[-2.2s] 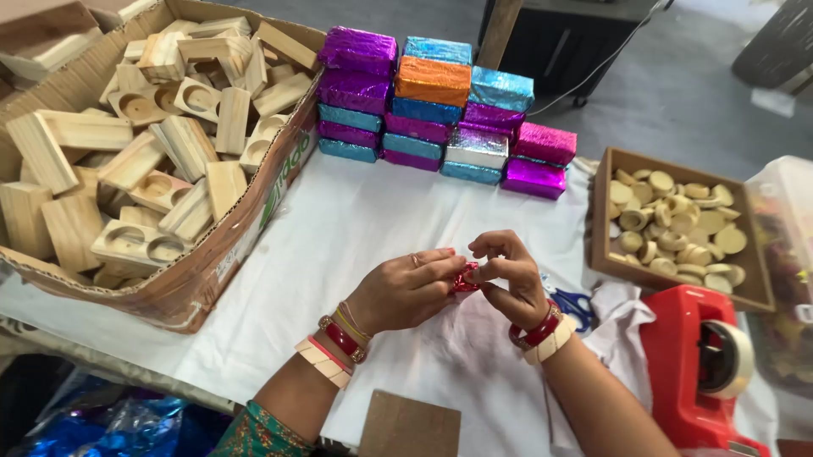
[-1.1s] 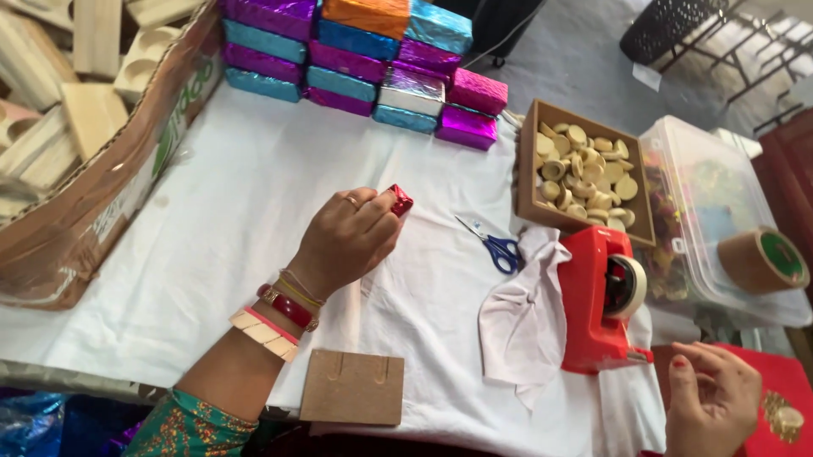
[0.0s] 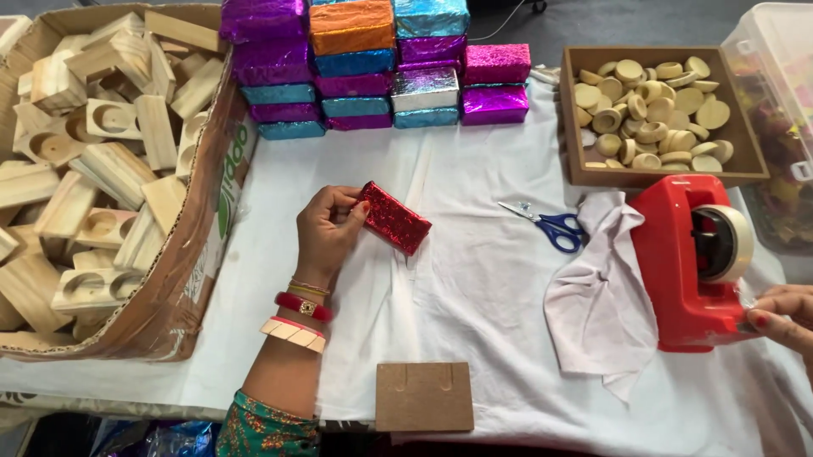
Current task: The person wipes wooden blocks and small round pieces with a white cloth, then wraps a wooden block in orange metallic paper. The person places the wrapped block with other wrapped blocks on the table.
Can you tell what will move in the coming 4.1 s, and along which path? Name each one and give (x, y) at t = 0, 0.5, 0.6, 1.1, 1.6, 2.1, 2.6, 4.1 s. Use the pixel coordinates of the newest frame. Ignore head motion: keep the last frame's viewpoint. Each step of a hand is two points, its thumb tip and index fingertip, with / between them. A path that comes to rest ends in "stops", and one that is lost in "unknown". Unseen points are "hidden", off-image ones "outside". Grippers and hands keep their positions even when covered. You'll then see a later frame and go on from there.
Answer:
red foil-wrapped block: (394, 218) (403, 223) (411, 224) (417, 223) (430, 230) (430, 228) (421, 240) (440, 229)
left hand: (365, 204)/(360, 203) (379, 208)/(370, 203) (386, 211)/(378, 203) (401, 218)/(382, 223) (426, 236)/(410, 230) (435, 249)/(420, 238) (432, 255)/(424, 244) (443, 254)/(418, 226)

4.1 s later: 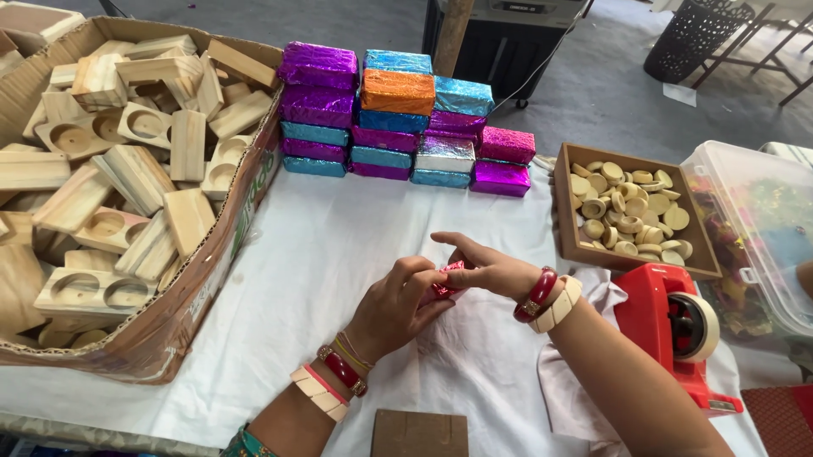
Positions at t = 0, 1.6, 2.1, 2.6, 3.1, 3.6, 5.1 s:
red foil-wrapped block: (448, 279) (387, 265) (434, 260) (454, 285) (469, 287) (486, 256) (500, 259)
left hand: (452, 304)/(436, 274) (360, 230)/(413, 238) (441, 274)/(427, 227) (461, 335)/(446, 248) (480, 292)/(488, 268) (492, 282)/(492, 228) (507, 278)/(499, 250)

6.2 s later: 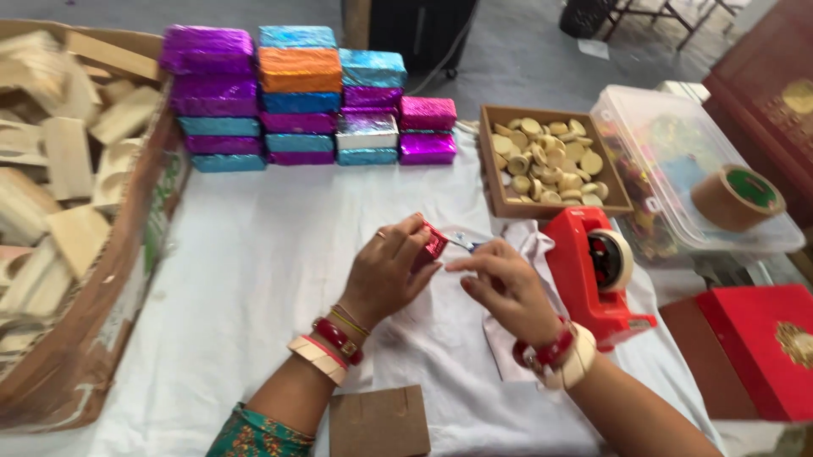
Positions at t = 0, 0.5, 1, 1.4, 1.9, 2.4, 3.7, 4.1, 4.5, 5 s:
left hand: (436, 262)/(424, 231) (429, 251)/(418, 230) (424, 245)/(414, 229) (426, 244)/(416, 232) (423, 241)/(418, 219) (430, 235)/(422, 235) (439, 248)/(397, 213) (440, 255)/(413, 216) (437, 256)/(417, 219) (436, 254)/(423, 238)
right hand: (470, 289)/(457, 271) (457, 274)/(428, 247) (453, 258)/(436, 236) (455, 234)/(450, 230) (443, 237)/(437, 231) (435, 231)/(429, 221) (441, 229)/(442, 232) (438, 234)/(439, 236) (435, 233)/(437, 229) (446, 228)/(449, 227)

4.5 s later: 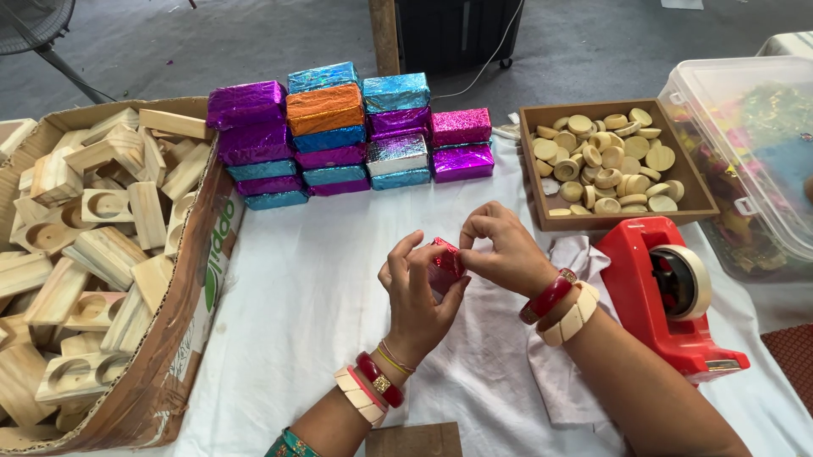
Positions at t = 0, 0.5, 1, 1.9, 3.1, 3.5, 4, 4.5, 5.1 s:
red foil-wrapped block: (445, 264) (444, 261) (443, 261) (443, 259) (442, 266) (439, 282) (427, 266) (437, 270) (431, 267)
left hand: (468, 280)/(440, 245) (467, 278)/(449, 263) (466, 280)/(452, 262) (464, 281)/(453, 268) (446, 278)/(419, 240) (421, 256)/(421, 244) (401, 258)/(404, 244) (420, 308)/(402, 244) (402, 295)/(379, 243)
right hand: (465, 255)/(467, 250) (474, 251)/(477, 249) (470, 258)/(475, 256) (462, 255)/(473, 242) (452, 269)/(445, 229) (457, 254)/(443, 226) (468, 243)/(461, 240) (485, 258)/(465, 233) (470, 286)/(447, 225)

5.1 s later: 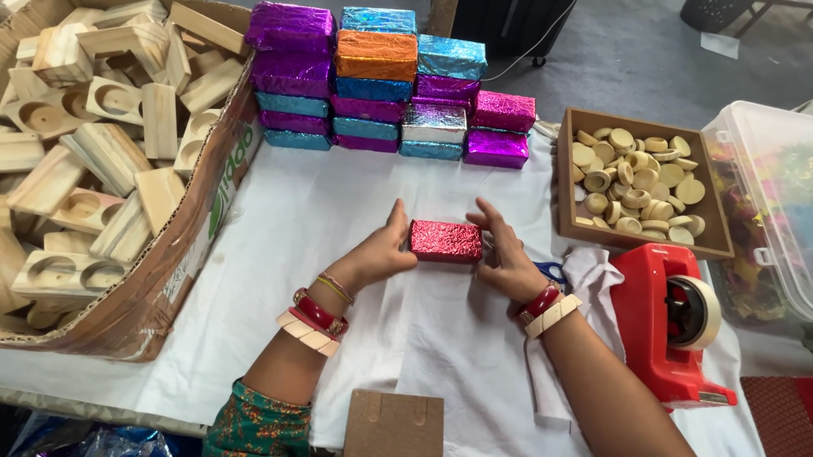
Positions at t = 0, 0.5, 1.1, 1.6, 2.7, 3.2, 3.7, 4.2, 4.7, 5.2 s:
red foil-wrapped block: (446, 241) (444, 245) (444, 245) (444, 245) (482, 140) (479, 133) (471, 139) stops
left hand: (410, 261)/(395, 204) (396, 212)/(383, 197) (386, 215)/(391, 185) (349, 206)/(370, 181) (340, 191)/(345, 191) (339, 188)/(350, 191) (343, 187)/(348, 190) (330, 194)/(338, 192) (210, 314)/(213, 303) outside
right hand: (483, 269)/(475, 202) (516, 237)/(528, 184) (573, 220)/(528, 189) (541, 214)/(517, 177) (488, 158)/(491, 117) (486, 148)/(495, 125) (461, 163)/(478, 139) (407, 294)/(378, 280) (443, 233)/(423, 245) (438, 226)/(428, 230)

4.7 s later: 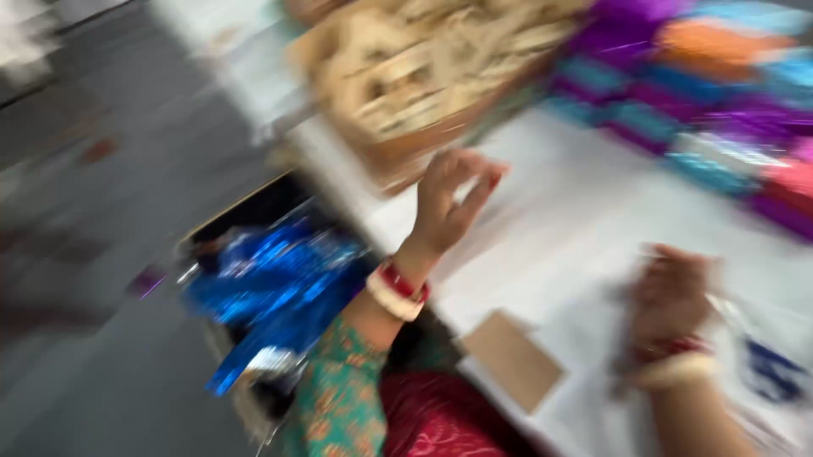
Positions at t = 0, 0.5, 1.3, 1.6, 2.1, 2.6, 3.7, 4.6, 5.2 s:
white wiping cloth: (793, 438) (793, 438) (793, 438) (793, 438) (793, 438) (744, 433) (636, 261) (645, 259) (623, 242)
wooden block with two round holes: (391, 120) (391, 120) (373, 108) (382, 94) (594, 118) (631, 255) (615, 249) (610, 243) (607, 246)
plain flat wooden block: hidden hidden hidden hidden (615, 43) (677, 210) stops
left hand: (487, 178)/(494, 171) (301, 237)/(290, 232) (376, 125)/(379, 105) (400, 96)/(380, 79) (570, 102)/(572, 88) (637, 245)/(633, 213) (609, 277)/(639, 209) (608, 268)/(644, 200) (618, 263)/(651, 191)
right hand: (696, 255)/(661, 253) (672, 256)/(657, 254) (691, 229)/(649, 229) (670, 240)/(640, 238) (584, 271)/(588, 271) (790, 377)/outside (652, 256)/(659, 244) (642, 254)/(651, 246) (621, 241)/(629, 238)

